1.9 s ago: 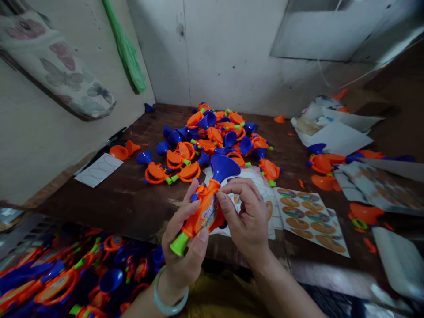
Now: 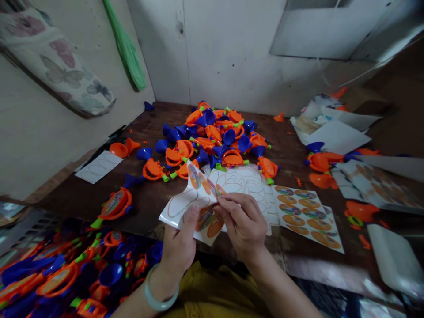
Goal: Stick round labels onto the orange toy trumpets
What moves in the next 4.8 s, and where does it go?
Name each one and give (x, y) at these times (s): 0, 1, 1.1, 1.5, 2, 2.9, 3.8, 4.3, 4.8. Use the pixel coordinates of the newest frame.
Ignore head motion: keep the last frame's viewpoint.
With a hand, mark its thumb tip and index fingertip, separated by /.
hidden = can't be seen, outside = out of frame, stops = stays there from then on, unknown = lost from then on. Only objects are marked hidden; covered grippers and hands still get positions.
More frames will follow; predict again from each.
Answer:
orange toy trumpet with blue bell: (154, 170) (154, 170) (154, 170) (154, 170) (153, 165) (183, 197) (188, 196) (185, 197) (190, 200)
partly used sticker sheet: (197, 208) (197, 203) (206, 198) (237, 183) (213, 197) stops
orange oval sticker: hidden (220, 217) (223, 214) (202, 247) (211, 217) (200, 196) (201, 199) (198, 206) (200, 205)
oval cartoon sticker: hidden (225, 204) (230, 201) (228, 193) (225, 184) (225, 156) (236, 166) (268, 176) (238, 153)
left hand: (197, 203)/(191, 190) (195, 191)/(194, 182) unknown
right hand: (221, 202)/(214, 199) (230, 203)/(227, 204) (232, 202)/(229, 205) (226, 243)/(215, 253) (224, 214)/(242, 191) (196, 197)/(232, 166) (203, 200)/(243, 173) (212, 193)/(257, 174) (210, 185)/(245, 162)

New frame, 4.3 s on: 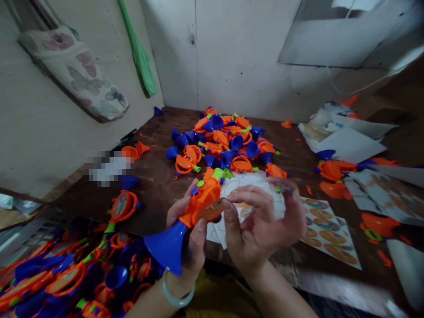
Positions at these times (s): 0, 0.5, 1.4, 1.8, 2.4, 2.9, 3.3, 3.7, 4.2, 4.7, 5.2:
orange toy trumpet with blue bell: (200, 203) (204, 206) (207, 201) (202, 205) (206, 206) (206, 201) (205, 203) (202, 208) (152, 199) stops
partly used sticker sheet: (244, 212) (244, 212) (244, 212) (244, 212) (244, 212) (244, 212) (244, 212) (244, 212) (236, 215) (240, 213) (242, 233)
oval cartoon sticker: (284, 185) (252, 161) (219, 202) (204, 220) (206, 214) (208, 212) (208, 215) (202, 220) (149, 198) stops
oval cartoon sticker: hidden hidden hidden hidden hidden hidden hidden (239, 192) (239, 192) (239, 192) (237, 204)
orange oval sticker: hidden hidden hidden hidden hidden hidden hidden hidden (243, 203) (241, 212) (238, 226)
left hand: (202, 216)/(189, 202) (205, 219)/(190, 203) (219, 225)/(199, 193) (204, 222)/(190, 198) (201, 222)/(192, 203) (201, 216)/(192, 205) (203, 223)/(193, 214) (198, 222)/(189, 214) (151, 203)/(143, 198) (231, 200)/(235, 189) (240, 197)/(242, 190)
right hand: (225, 200)/(276, 184) (222, 192)/(259, 170) (207, 227)/(243, 183) (215, 203)/(225, 203) (215, 209)/(227, 210) (219, 205)/(225, 207) (222, 197)/(222, 201) (220, 188)/(248, 162) (245, 195)/(250, 183) (246, 194)/(242, 182) (246, 205)/(240, 204)

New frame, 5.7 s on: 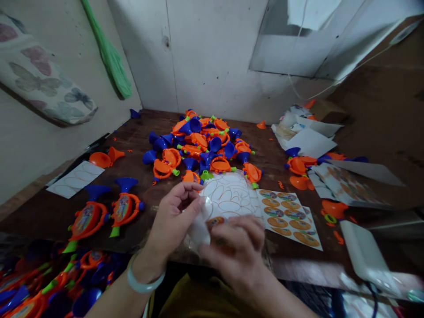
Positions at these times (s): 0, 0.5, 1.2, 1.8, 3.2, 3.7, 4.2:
partly used sticker sheet: (204, 231) (208, 238) (223, 234) (230, 230) (233, 235) (231, 237) (226, 228)
orange oval sticker: (211, 224) (208, 223) (224, 215) (232, 210) (228, 215) (227, 214) (225, 207)
left hand: (207, 198)/(203, 190) (212, 200)/(207, 190) (236, 192)/(225, 187) (240, 189)/(228, 183) (242, 190)/(226, 188) (241, 188)/(221, 187) unknown
right hand: (210, 242)/(203, 255) (223, 218)/(220, 201) (238, 208)/(234, 204) (247, 215)/(246, 211) (243, 207)/(243, 209) (242, 204)/(239, 202) (244, 210)/(241, 212)

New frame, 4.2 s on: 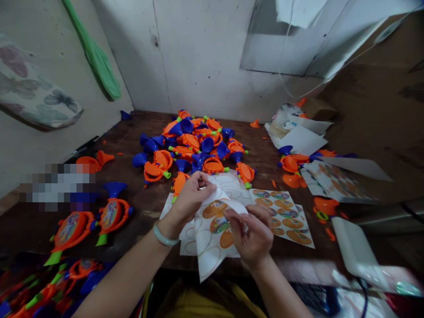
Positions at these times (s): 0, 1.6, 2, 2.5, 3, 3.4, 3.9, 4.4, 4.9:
orange toy trumpet with blue bell: (181, 184) (184, 182) (168, 192) (189, 223) (182, 222) (183, 221) (182, 218) (182, 218) (208, 188)
partly used sticker sheet: (215, 231) hidden hidden hidden hidden (195, 259) stops
oval cartoon sticker: hidden hidden (252, 160) (218, 165) (215, 165) (213, 168) (215, 165) (219, 165) (253, 148)
orange oval sticker: (215, 209) hidden hidden (191, 225) (184, 230) (185, 227) (187, 223) (186, 221) (203, 194)
right hand: (233, 212)/(229, 215) (215, 224)/(215, 204) (214, 200)/(249, 174) (199, 211)/(223, 172) (198, 216)/(225, 177) (199, 213)/(226, 176) (199, 213)/(225, 174) (204, 203)/(236, 173) (207, 192)/(245, 168)

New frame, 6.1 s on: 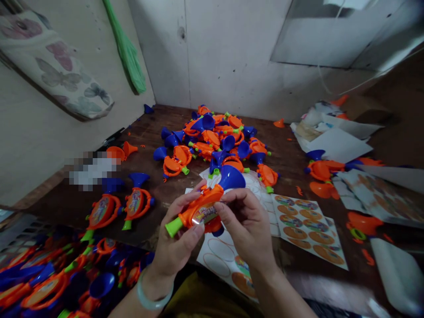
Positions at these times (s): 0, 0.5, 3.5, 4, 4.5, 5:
partly used sticker sheet: (227, 261) (227, 261) (227, 261) (227, 261) (223, 232) (230, 222)

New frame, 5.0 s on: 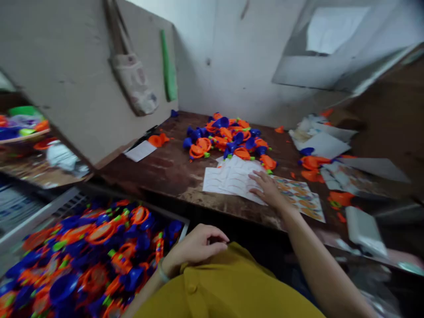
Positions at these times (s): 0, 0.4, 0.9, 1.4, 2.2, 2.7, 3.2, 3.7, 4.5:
partly used sticker sheet: (244, 184) (246, 211) (242, 190) (243, 179) (252, 165) (258, 159) stops
full sticker sheet: (296, 194) (296, 194) (296, 194) (300, 194) (306, 194) (288, 183) (240, 160) (230, 168) (228, 180)
empty white backing sheet: hidden hidden hidden (276, 185) (276, 185) (276, 185) (276, 185) (276, 185) (287, 210)
left hand: (227, 247)/(230, 244) (233, 232)/(242, 202) (219, 197)/(231, 186) (248, 206)/(248, 184) (258, 198)/(260, 179) (258, 170)/(256, 175) (233, 167)/(224, 156) (226, 170)/(220, 161) (215, 177)/(212, 180)
right hand: (253, 188)/(248, 177) (254, 218)/(252, 196) (247, 176)/(245, 164) (265, 178)/(266, 172) (304, 204)/(291, 196) (293, 184)/(284, 183) (257, 154)/(254, 152) (236, 175)/(236, 165) (266, 179)/(269, 176)

